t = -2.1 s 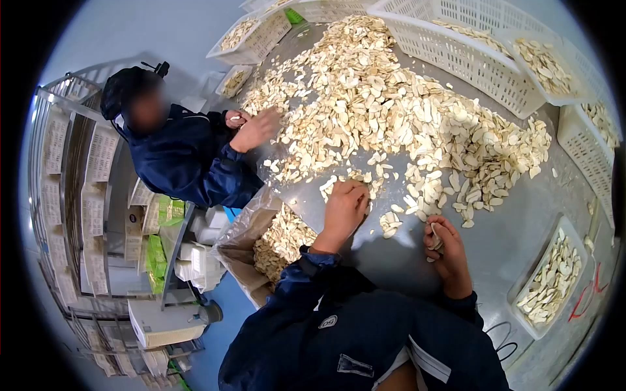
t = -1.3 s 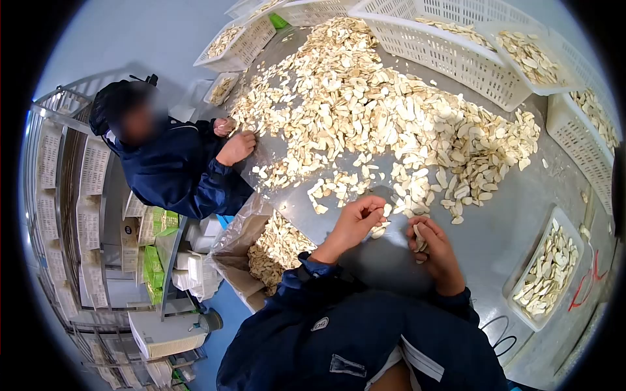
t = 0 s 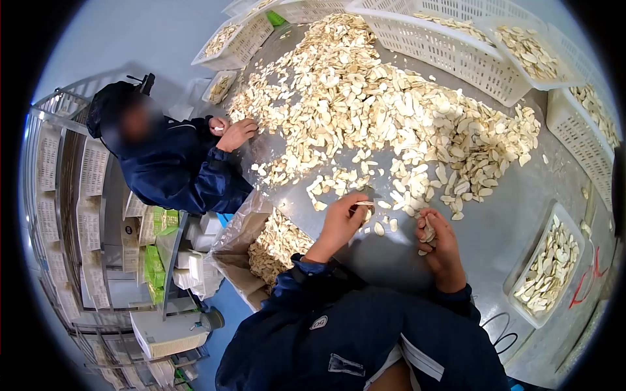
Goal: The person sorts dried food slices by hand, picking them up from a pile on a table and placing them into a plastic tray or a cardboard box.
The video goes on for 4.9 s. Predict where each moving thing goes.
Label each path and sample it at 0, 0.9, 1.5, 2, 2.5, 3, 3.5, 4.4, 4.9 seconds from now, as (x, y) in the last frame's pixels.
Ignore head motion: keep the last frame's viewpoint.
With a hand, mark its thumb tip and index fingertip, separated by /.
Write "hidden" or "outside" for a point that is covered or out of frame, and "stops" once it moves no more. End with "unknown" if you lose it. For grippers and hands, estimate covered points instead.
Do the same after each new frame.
handful of dried slices: (427, 233) (427, 233) (436, 231) (436, 230) (435, 231) (432, 231) (430, 230) (432, 228) (453, 221)
oval pale dried slice: (383, 204) (383, 204) (383, 204) (383, 204) (399, 201) hidden hidden hidden hidden
left hand: (363, 209)/(366, 201) (383, 234)/(383, 223) (390, 206)/(393, 200) (391, 202)/(392, 194) (393, 208)/(395, 197) (392, 211)/(394, 190) (404, 206)/(406, 200) (414, 222)/(418, 210) (422, 255)/(428, 247)
right hand: (431, 215)/(423, 213) (431, 214)/(424, 213) (442, 211)/(438, 210) stops

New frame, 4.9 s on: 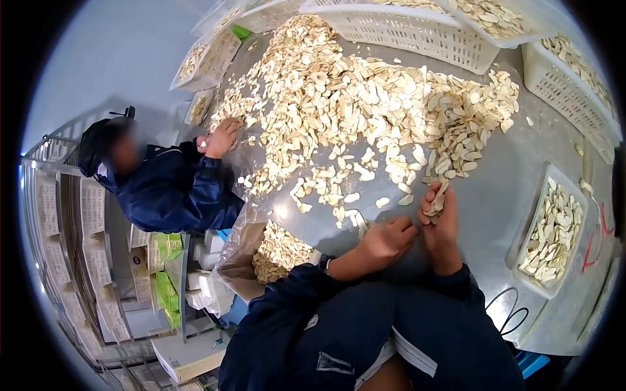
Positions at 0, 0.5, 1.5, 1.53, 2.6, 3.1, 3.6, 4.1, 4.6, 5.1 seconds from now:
handful of dried slices: (436, 202) (428, 205) (421, 209) (420, 209) (419, 208) (415, 212) (415, 212) (408, 215) stops
left hand: (410, 242)/(415, 232) (399, 232)/(403, 226) (351, 202)/(352, 193) (350, 202)/(351, 193) (401, 221)/(402, 214) (379, 191)/(382, 181) (357, 176)/(360, 169) (374, 192)/(374, 182) (386, 204)/(391, 195) (399, 199)/(396, 199)
right hand: (449, 186)/(434, 185) (438, 188)/(424, 183) (427, 191)/(414, 189) (426, 191)/(414, 189) (429, 189)/(415, 189) (423, 191)/(407, 192) (419, 193)/(406, 193) (414, 196)/(400, 195) (413, 197)/(400, 195) (400, 208)/(395, 206)

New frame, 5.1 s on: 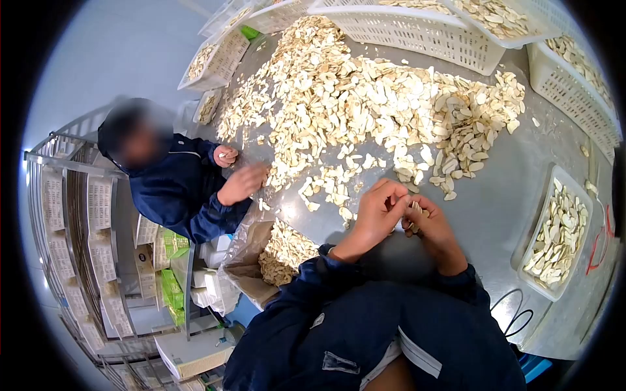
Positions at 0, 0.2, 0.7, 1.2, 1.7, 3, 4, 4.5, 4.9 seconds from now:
left hand: (407, 198)/(403, 198) (405, 200)/(402, 197) (398, 203)/(399, 195) (392, 196)/(392, 190) (399, 177)/(406, 166) (397, 189)/(399, 171) (367, 183)/(362, 171) (369, 184)/(362, 169) (362, 181)/(357, 173)
right hand: (407, 207)/(402, 205) (405, 208)/(402, 208) (404, 209)/(400, 209) (404, 211)/(400, 207) (418, 203)/(408, 198) (430, 193)/(420, 191) stops

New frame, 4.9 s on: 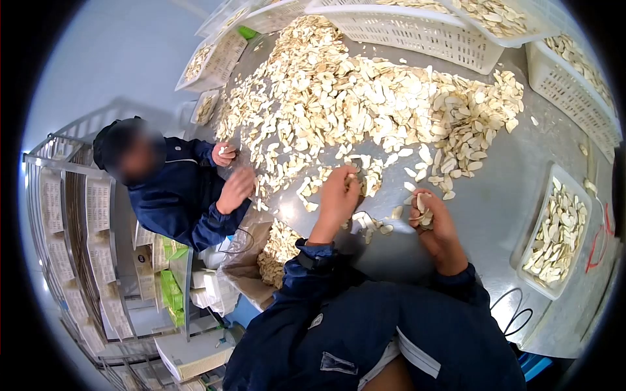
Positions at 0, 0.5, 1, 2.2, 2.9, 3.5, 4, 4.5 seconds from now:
handful of dried slices: (424, 210) (424, 210) (423, 210) (423, 211) (414, 217) stops
curved pale dried slice: hidden (364, 188) (363, 189) (363, 186) (399, 206) hidden hidden hidden
left hand: (360, 181)/(355, 173) (373, 192)/(369, 183) (366, 192)/(367, 180) (366, 192)/(364, 177) (389, 203)/(392, 186) (374, 199)/(381, 177) (356, 189)/(356, 180) (369, 185)/(369, 178)
right hand: (424, 194)/(417, 193) (424, 194)/(416, 193) (424, 195)/(416, 193) (424, 196)/(416, 193) (416, 198)/(402, 200) stops

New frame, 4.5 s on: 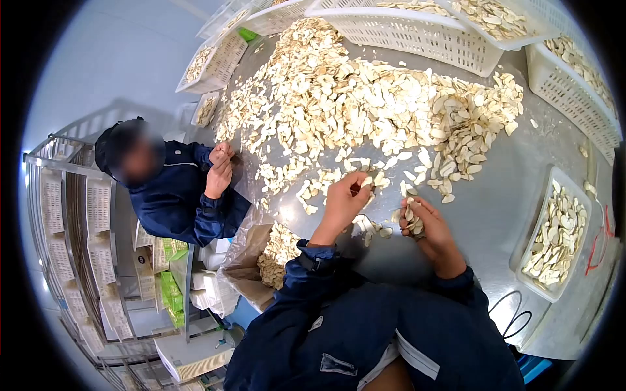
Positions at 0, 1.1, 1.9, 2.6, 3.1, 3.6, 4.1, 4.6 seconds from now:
handful of dried slices: (413, 220) (412, 219) (412, 221) (412, 220) (557, 246) hidden hidden hidden
long pale dried slice: hidden hidden (376, 181) (384, 187) (376, 205) (410, 248) (396, 258) (389, 252)
left hand: (368, 188)/(368, 181) (372, 188)/(372, 179) (369, 190)/(371, 180) (373, 198)/(373, 188) (367, 216)/(367, 209) (396, 258)/(396, 249) (377, 268)/(375, 256) (375, 260)/(375, 248)
right hand: (413, 203)/(402, 203) (413, 203)/(401, 204) (413, 203)/(402, 204) (411, 204)/(400, 204) (557, 242)/(556, 226) (460, 265)/(471, 242) (390, 261)/(386, 255) (385, 255)/(380, 248)

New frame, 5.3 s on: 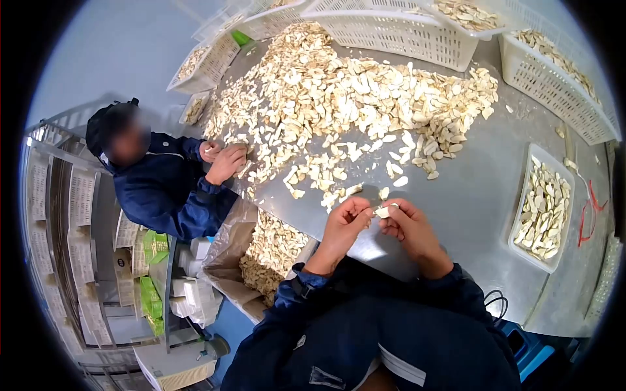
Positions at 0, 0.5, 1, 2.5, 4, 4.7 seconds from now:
oblong white dried slice: hidden hidden hidden hidden (413, 143) (411, 159)
left hand: (369, 211)/(371, 208) (370, 219)/(370, 213) (380, 214)/(385, 206) (405, 160)/(404, 154) (408, 142)/(416, 135) (404, 151)/(404, 149)
right hand: (392, 207)/(383, 206) (382, 212)/(377, 209) (388, 209)/(383, 206) (420, 175)/(410, 174) (421, 175)/(416, 180) (427, 167)/(413, 168)

